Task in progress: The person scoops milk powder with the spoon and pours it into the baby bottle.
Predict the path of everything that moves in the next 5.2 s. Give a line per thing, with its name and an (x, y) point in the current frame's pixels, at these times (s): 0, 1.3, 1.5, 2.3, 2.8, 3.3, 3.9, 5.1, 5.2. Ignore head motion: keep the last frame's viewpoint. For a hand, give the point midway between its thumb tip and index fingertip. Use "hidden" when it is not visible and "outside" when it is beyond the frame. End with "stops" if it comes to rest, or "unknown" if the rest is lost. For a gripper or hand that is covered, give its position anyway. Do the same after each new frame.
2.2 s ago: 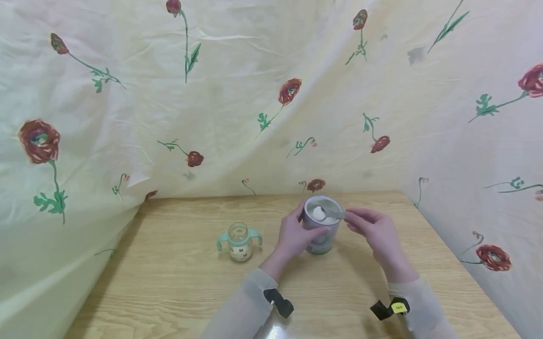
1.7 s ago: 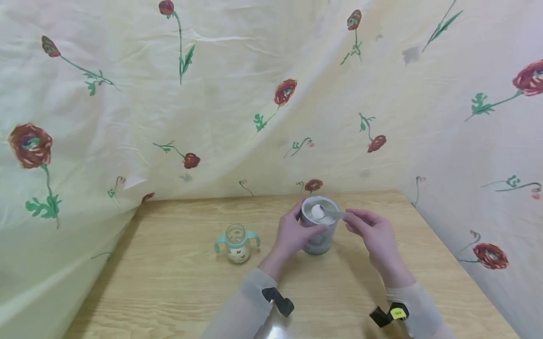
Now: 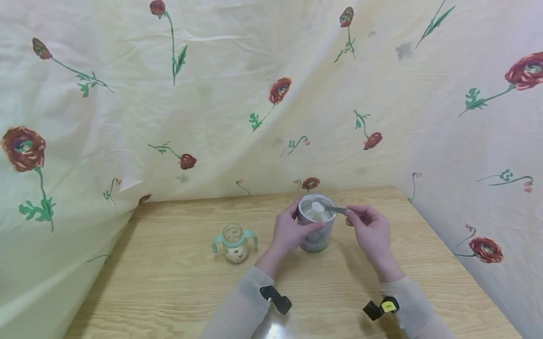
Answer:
small metal measuring spoon: (329, 208) (331, 208) (330, 207) (331, 203) (325, 200) (317, 198) (303, 198) (270, 214) (264, 216)
left hand: (322, 208) (323, 208) (322, 208) (313, 207) (286, 205) (256, 207) (227, 218) (236, 232) (237, 232)
right hand: (356, 211) (358, 209) (357, 209) (357, 206) (352, 203) (345, 201) (332, 202) (296, 216) (291, 217)

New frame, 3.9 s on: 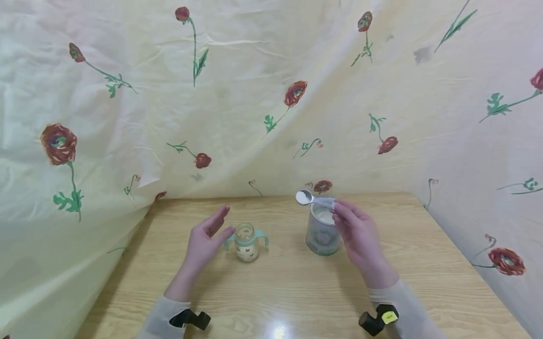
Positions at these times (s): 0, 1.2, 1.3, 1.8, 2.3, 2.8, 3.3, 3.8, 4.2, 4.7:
small metal measuring spoon: (316, 200) (282, 215) (276, 217) (258, 225) (256, 231) stops
left hand: (240, 217) (248, 231) (249, 232) (252, 235) (254, 237) stops
right hand: (345, 205) (308, 217) (303, 219) (283, 224) (276, 232) (273, 236) stops

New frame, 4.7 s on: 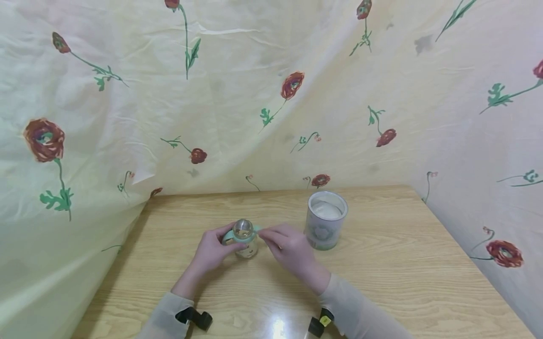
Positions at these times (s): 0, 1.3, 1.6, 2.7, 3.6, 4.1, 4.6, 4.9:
small metal measuring spoon: (253, 230) (253, 230) (257, 221) (314, 195) (336, 204) (329, 206) (321, 211) (321, 212)
left hand: (253, 233) (252, 234) (249, 231) (261, 212) (317, 209) (326, 209) stops
right hand: (270, 236) (273, 234) (280, 224) (342, 199) (349, 207) (340, 209) (332, 211) (331, 210)

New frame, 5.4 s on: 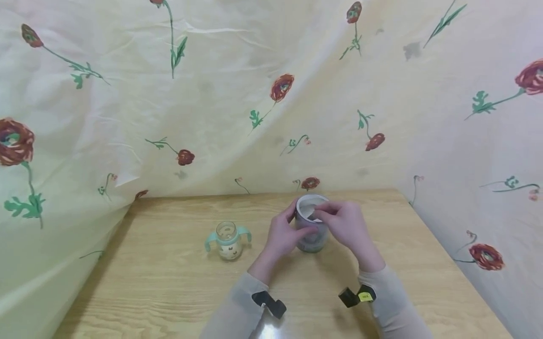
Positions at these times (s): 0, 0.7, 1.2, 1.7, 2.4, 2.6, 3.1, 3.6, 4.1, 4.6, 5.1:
small metal measuring spoon: (315, 216) (327, 216) (326, 214) (326, 213) (327, 211) (327, 212) (327, 212) (327, 211) (327, 211) (331, 206) (327, 202)
left hand: (319, 212) (319, 211) (319, 212) (319, 212) (318, 212) (318, 212) (318, 212) (316, 212) (316, 212) (314, 210) (301, 210)
right hand: (324, 212) (352, 212) (352, 211) (353, 211) (354, 211) (354, 210) (354, 210) (353, 210) (354, 209) (359, 206) (357, 204)

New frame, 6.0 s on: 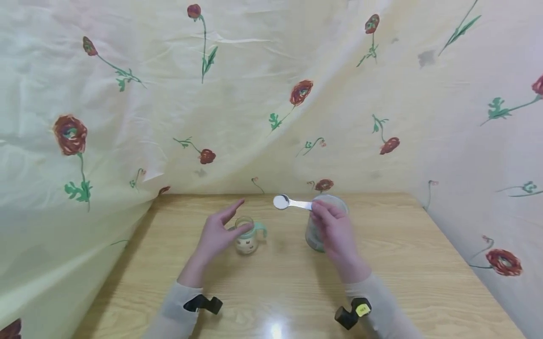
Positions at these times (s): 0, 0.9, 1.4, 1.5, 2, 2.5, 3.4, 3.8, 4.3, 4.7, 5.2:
small metal measuring spoon: (294, 203) (259, 215) (258, 220) (258, 220) (255, 224) stops
left hand: (258, 213) (250, 221) (254, 226) stops
right hand: (322, 205) (285, 213) (281, 217) (280, 217) (274, 225) (272, 225) (270, 228) stops

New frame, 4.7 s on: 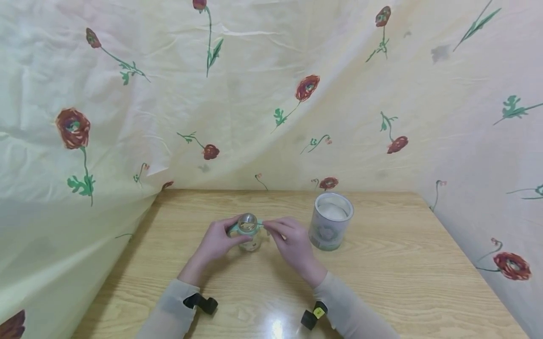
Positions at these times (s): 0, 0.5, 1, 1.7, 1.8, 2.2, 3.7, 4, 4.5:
small metal measuring spoon: (256, 224) (257, 225) (258, 222) (272, 206) (278, 205) (303, 197) (343, 204) (341, 205) (335, 211)
left hand: (258, 226) (259, 226) (258, 226) (258, 214) (260, 213) (272, 206) (332, 212) (333, 212) (338, 211)
right hand: (273, 227) (273, 228) (277, 222) (297, 206) (304, 205) (332, 197) (359, 203) (356, 205) (350, 214)

